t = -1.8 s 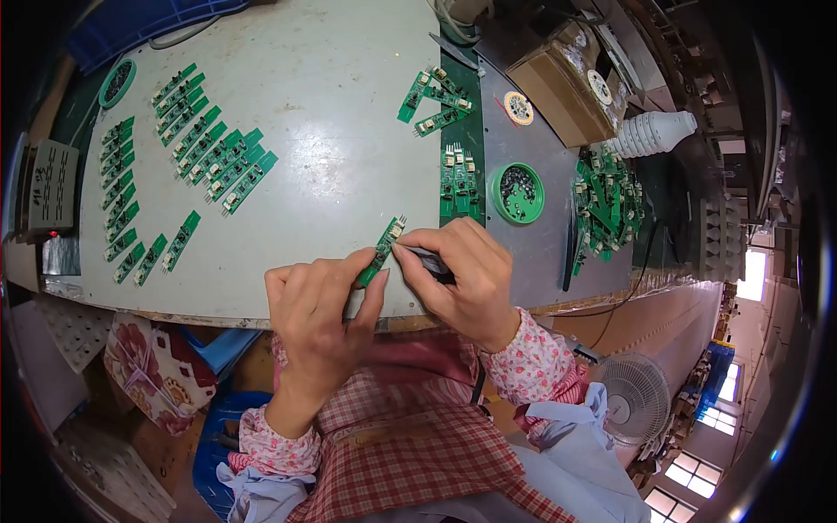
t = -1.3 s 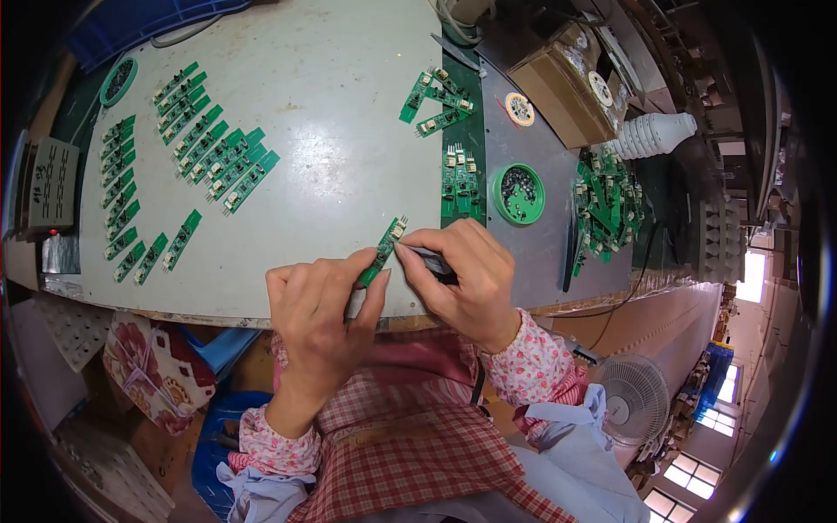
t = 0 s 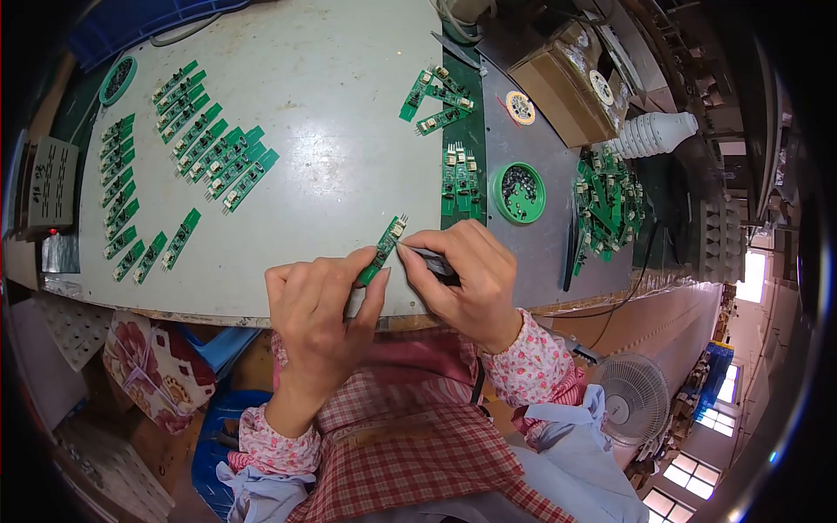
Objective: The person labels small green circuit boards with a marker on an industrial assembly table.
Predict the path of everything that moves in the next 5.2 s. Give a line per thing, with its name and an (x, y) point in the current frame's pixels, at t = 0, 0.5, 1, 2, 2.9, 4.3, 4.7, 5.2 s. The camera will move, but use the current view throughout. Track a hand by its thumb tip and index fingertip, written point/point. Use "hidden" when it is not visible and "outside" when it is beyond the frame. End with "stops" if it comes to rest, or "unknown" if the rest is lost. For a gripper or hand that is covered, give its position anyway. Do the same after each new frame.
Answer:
gray pointed hand tool: (430, 258) (429, 258) (430, 261) (427, 262) hidden (426, 264) (452, 255) (511, 262)

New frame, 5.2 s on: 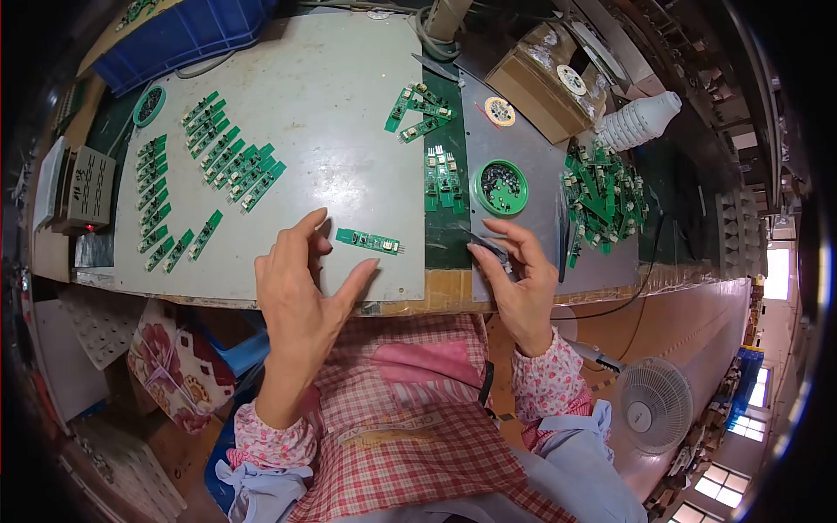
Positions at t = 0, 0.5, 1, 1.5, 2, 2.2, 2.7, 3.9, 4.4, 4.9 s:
small green circuit board: (369, 242) (374, 251) (351, 250) (344, 239) (349, 245) (348, 250) (324, 273) (348, 250) stops
gray pointed hand tool: (494, 251) (499, 254) (464, 251) (447, 238) (410, 246) (411, 244) (366, 276) (386, 261) (379, 259) (379, 258)
left hand: (367, 262)/(331, 211) (389, 265)/(366, 195) (343, 273)/(323, 261) (336, 262)/(325, 245) (341, 271)/(330, 241) (337, 279)/(326, 249) (316, 304)/(296, 283) (341, 285)/(323, 269) stops
right hand: (473, 249)/(480, 226) (483, 256)/(482, 247) (446, 253)/(447, 239) (424, 238)/(427, 227) (389, 244)/(393, 234) (385, 240)/(391, 231) (352, 271)/(349, 252) (377, 259)/(378, 244) (371, 258)/(370, 243) (372, 258)/(370, 243)

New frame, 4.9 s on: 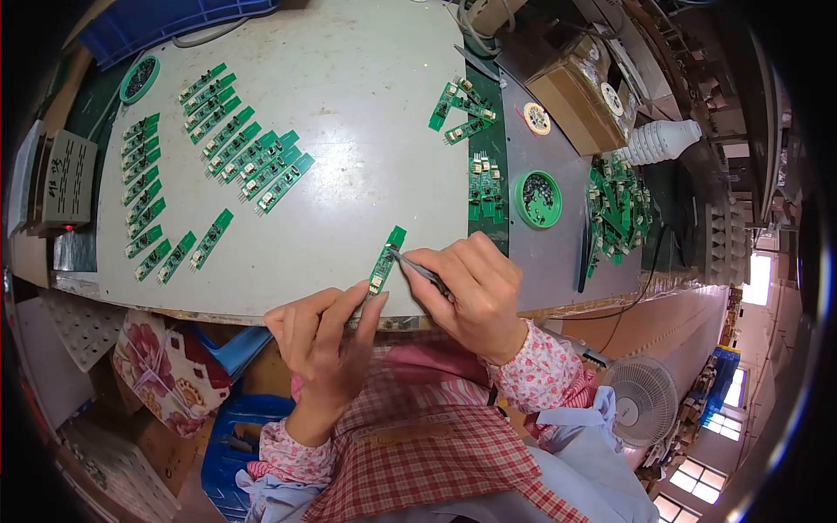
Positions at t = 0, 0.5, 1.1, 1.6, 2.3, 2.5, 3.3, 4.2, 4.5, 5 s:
gray pointed hand tool: (424, 272) (430, 274) (427, 274) (440, 274) (439, 269) (438, 268) (435, 267) (452, 254) stops
left hand: (372, 299)/(363, 285) (376, 298)/(364, 283) (376, 296)/(365, 283) (376, 297)/(362, 281) (357, 297)/(349, 280) stops

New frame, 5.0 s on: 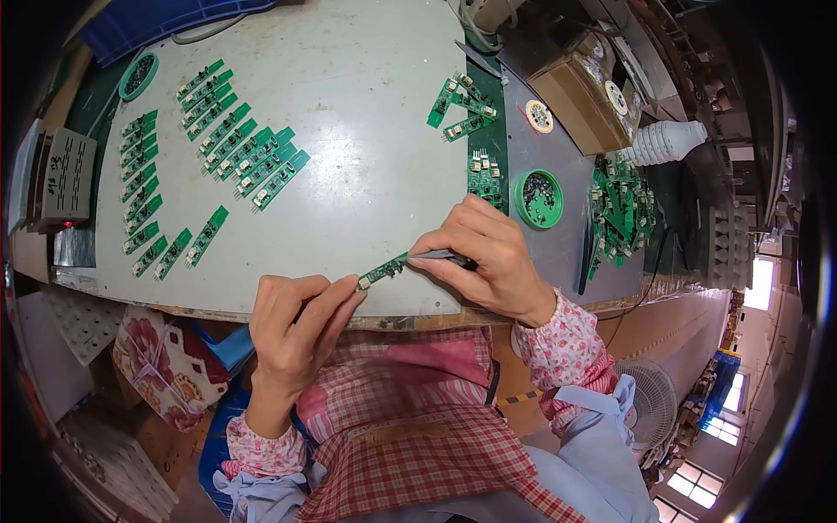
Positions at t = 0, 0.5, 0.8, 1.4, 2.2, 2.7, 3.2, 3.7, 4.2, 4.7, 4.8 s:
small green circuit board: (385, 271) (373, 254) (313, 203) (322, 171) (281, 44) (274, 34) stops
small green circuit board: (442, 102) (442, 102) (442, 102) (442, 102) (442, 102) (442, 102) (431, 171) (417, 253) stops
gray pointed hand tool: (443, 256) (516, 241) (550, 263) (556, 262) (556, 264) (556, 267) (564, 262) (547, 262) (494, 254) (470, 240) (480, 244)
left hand: (354, 297)/(351, 278) (341, 282)/(332, 264) (290, 241)/(278, 226) (305, 206)/(292, 192) (269, 53)/(255, 52) (293, 40)/(273, 29) (431, 94)/(409, 85) (407, 264)/(403, 246) (397, 270)/(391, 259) (407, 269)/(400, 242) (408, 270)/(401, 246)
right hand: (417, 265)/(417, 249) (486, 242)/(494, 232) (529, 258)/(532, 251) (536, 259)/(537, 252) (535, 260)/(538, 253) (537, 260)/(539, 252) (548, 255)/(550, 243) (530, 256)/(533, 247) (471, 253)/(476, 240) (450, 238)/(453, 221) (455, 242)/(459, 226)

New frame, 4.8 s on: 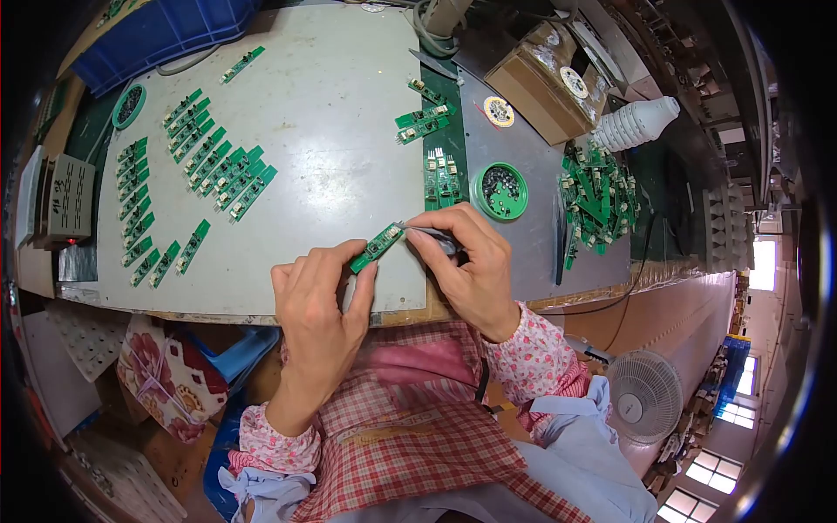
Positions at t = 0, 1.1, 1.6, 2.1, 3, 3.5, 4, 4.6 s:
gray pointed hand tool: (435, 238) (422, 259) stops
right hand: (412, 238)/(413, 222) (400, 255)/(406, 244) stops

